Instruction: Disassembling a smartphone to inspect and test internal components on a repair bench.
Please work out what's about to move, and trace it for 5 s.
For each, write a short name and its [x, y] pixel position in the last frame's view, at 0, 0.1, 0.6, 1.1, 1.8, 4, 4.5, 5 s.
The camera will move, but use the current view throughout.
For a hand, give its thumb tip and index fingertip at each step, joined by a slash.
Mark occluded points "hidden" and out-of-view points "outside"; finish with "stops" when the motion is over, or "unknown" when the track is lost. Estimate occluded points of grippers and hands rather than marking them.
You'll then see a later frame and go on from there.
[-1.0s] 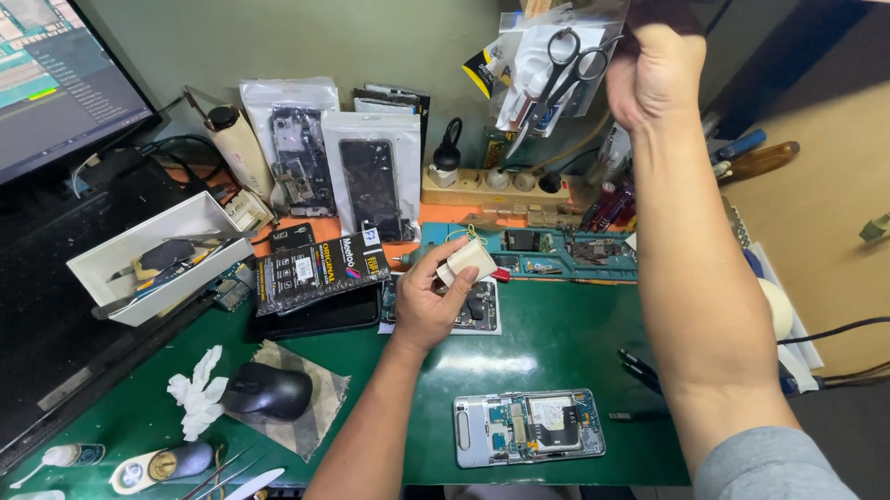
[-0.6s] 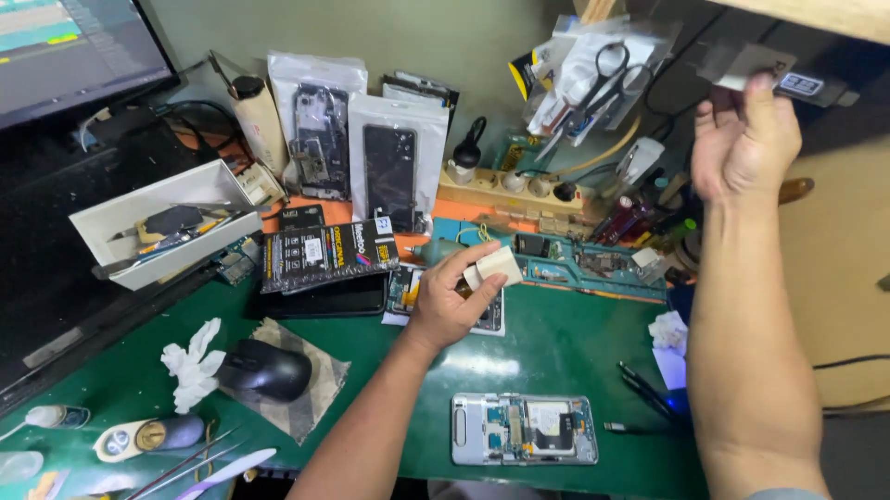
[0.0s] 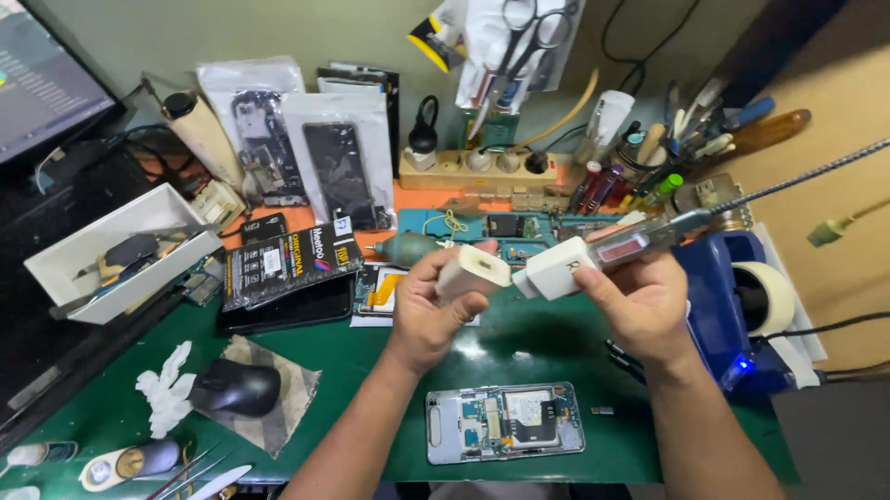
plain white USB charger: [473, 272] [534, 294] [576, 319] [596, 334] [585, 292] hidden hidden hidden
white charger marked RB: [556, 268] [554, 263] [545, 293] [556, 316] stops
USB power meter with braided cable: [629, 244] [632, 244] [757, 226] [771, 222] [716, 243] hidden hidden hidden
left hand: [484, 301]/[470, 256] [543, 330]/[537, 272] [584, 347]/[581, 307] [598, 354]/[604, 321] [589, 316]/[583, 273] [405, 253]/[403, 229] [410, 254]/[405, 228] [385, 248]/[378, 223]
right hand: [585, 268]/[594, 235] [597, 263]/[594, 243] [769, 226]/[760, 224] [773, 232]/[750, 205] [717, 257]/[727, 217] unknown

